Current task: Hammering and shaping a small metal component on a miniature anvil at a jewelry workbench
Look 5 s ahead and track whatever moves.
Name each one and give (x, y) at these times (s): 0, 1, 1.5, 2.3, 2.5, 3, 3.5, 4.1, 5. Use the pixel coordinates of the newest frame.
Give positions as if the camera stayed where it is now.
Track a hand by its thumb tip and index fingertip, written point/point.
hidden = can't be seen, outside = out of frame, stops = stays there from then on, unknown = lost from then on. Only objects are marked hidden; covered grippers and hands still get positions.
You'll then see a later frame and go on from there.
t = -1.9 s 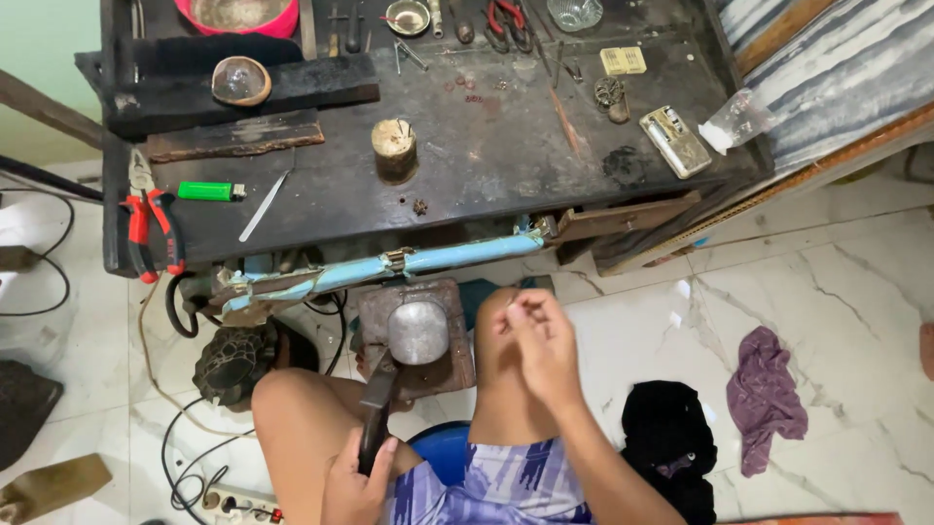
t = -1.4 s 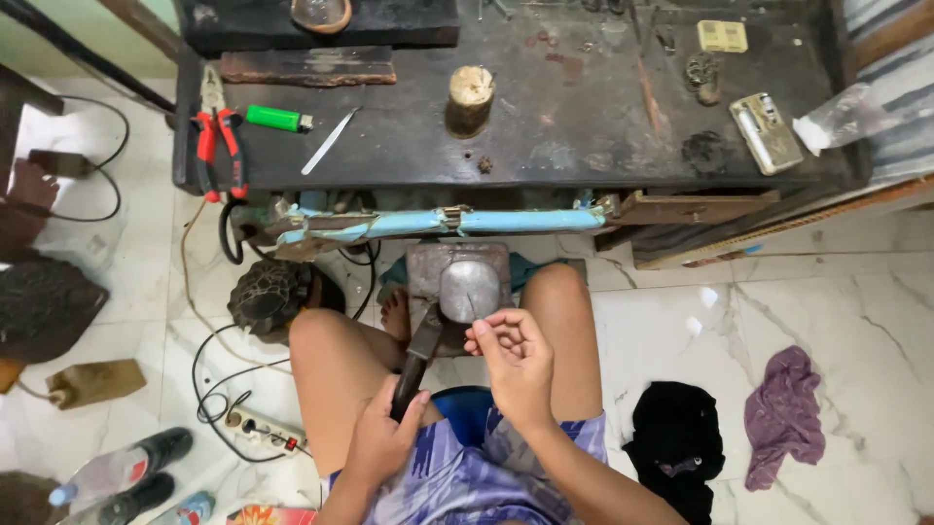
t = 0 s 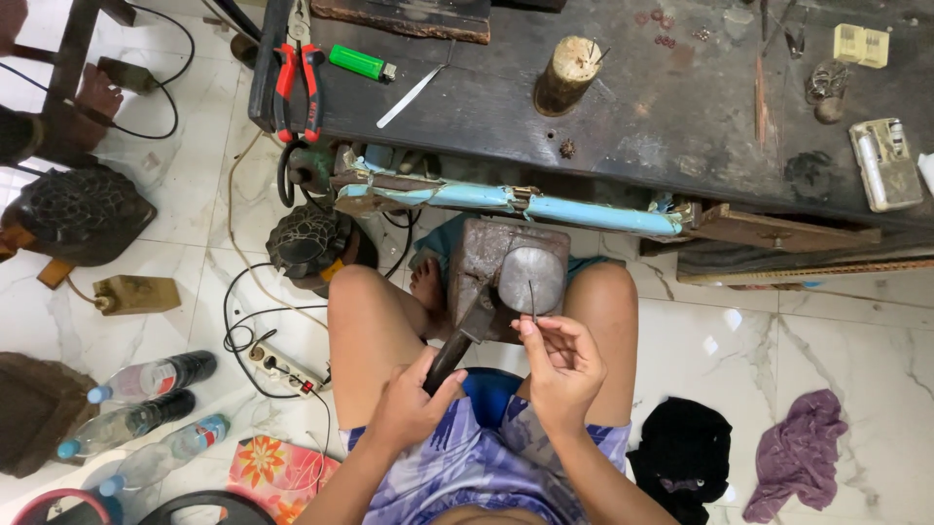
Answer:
hammer with dark handle: (457, 343) (457, 344) (457, 345) (455, 345) (457, 345) (440, 369) (492, 356) (492, 359) (498, 375)
left hand: (459, 376)/(449, 368) (459, 375)/(445, 377) (460, 375)/(444, 377) (459, 377)/(443, 375) (460, 378)/(441, 382) (452, 397)/(453, 406) (492, 403)/(477, 391) (491, 412)/(473, 416) (501, 432)/(481, 433)
right hand: (527, 326)/(536, 326) (528, 328)/(538, 328) (534, 326)/(538, 329) (555, 311)/(555, 287) (548, 296)/(530, 278) (550, 320)/(545, 317) (518, 339)/(520, 347) (506, 332)/(511, 353) (512, 333)/(509, 351)

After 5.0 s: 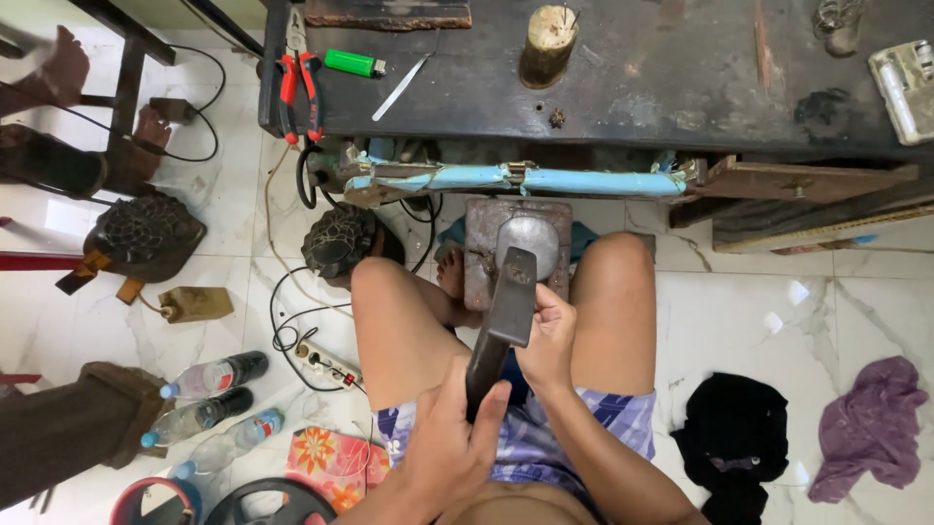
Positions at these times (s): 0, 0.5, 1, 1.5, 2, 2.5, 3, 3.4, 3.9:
hammer with dark handle: (496, 335) (493, 320) (495, 319) (493, 319) (494, 320) (487, 323) (457, 333) stops
left hand: (500, 387)/(484, 392) (496, 367)/(484, 375) (497, 374)/(484, 380) (496, 372)/(483, 376) (498, 366)/(484, 376) (489, 368)/(472, 382) (461, 362)/(449, 365) stops
right hand: (515, 299)/(512, 316) (515, 289)/(514, 314) (512, 294)/(512, 309) (513, 289)/(513, 307) (518, 287)/(518, 314) (514, 291)/(512, 309) (520, 285)/(507, 301) (526, 286)/(510, 299) (542, 283)/(511, 294)

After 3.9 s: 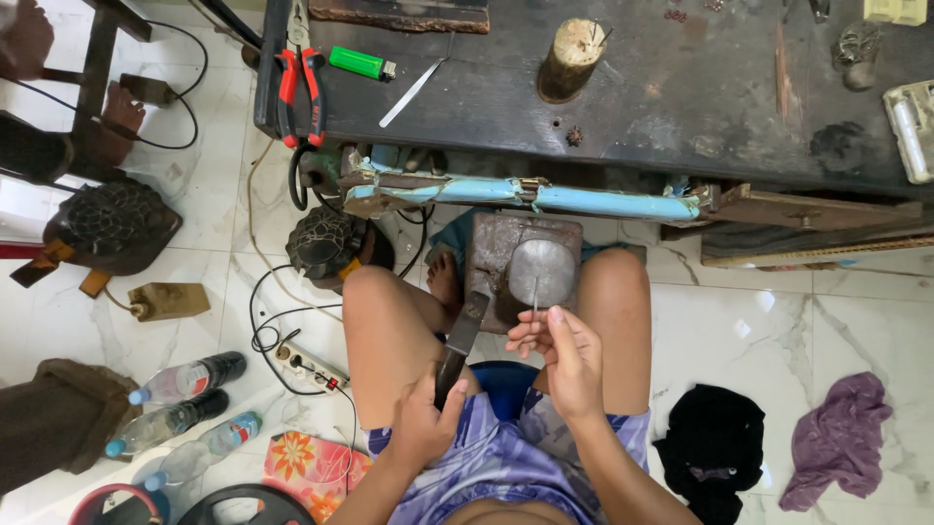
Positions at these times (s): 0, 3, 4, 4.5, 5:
right hand: (555, 311)/(520, 320) (751, 255)/(757, 245) (749, 253)/(757, 243) (747, 255)/(755, 244) (748, 250)/(752, 251)

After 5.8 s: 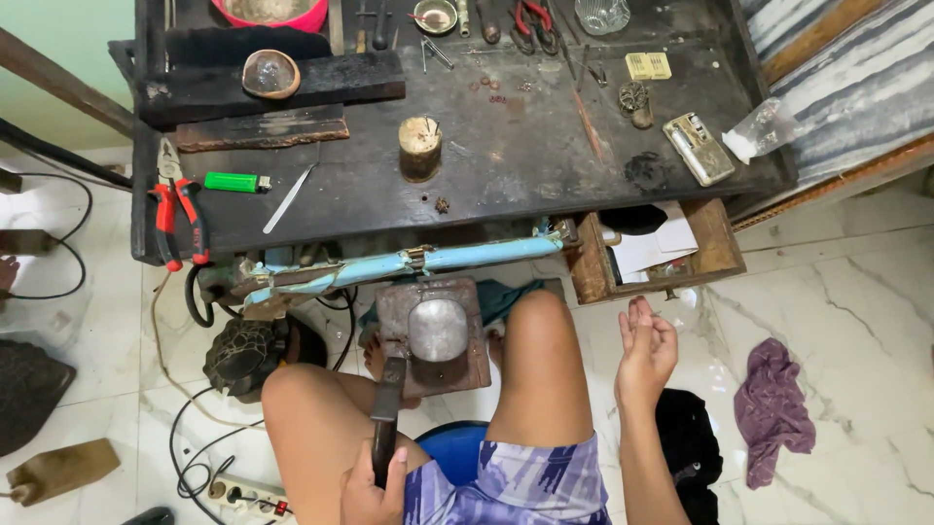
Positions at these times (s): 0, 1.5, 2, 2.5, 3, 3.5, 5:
hammer with dark handle: (385, 423) (391, 419) (393, 415) (391, 414) (405, 379) (394, 342) hidden
thin metal wire piece: hidden (463, 196) (463, 196) (462, 183) (355, 133) (320, 79) hidden
left hand: (401, 453)/(389, 465) (405, 456)/(393, 465) (408, 454)/(393, 465) (405, 453)/(392, 459) (422, 400)/(382, 327) (215, 324)/(230, 319) (233, 219)/(242, 165)
right hand: (648, 320)/(646, 324) (509, 338)/(511, 337) (473, 320)/(474, 313) (466, 197)/(471, 189) (381, 140)/(378, 128) (369, 74)/(343, 77) (360, 270)/(353, 244)

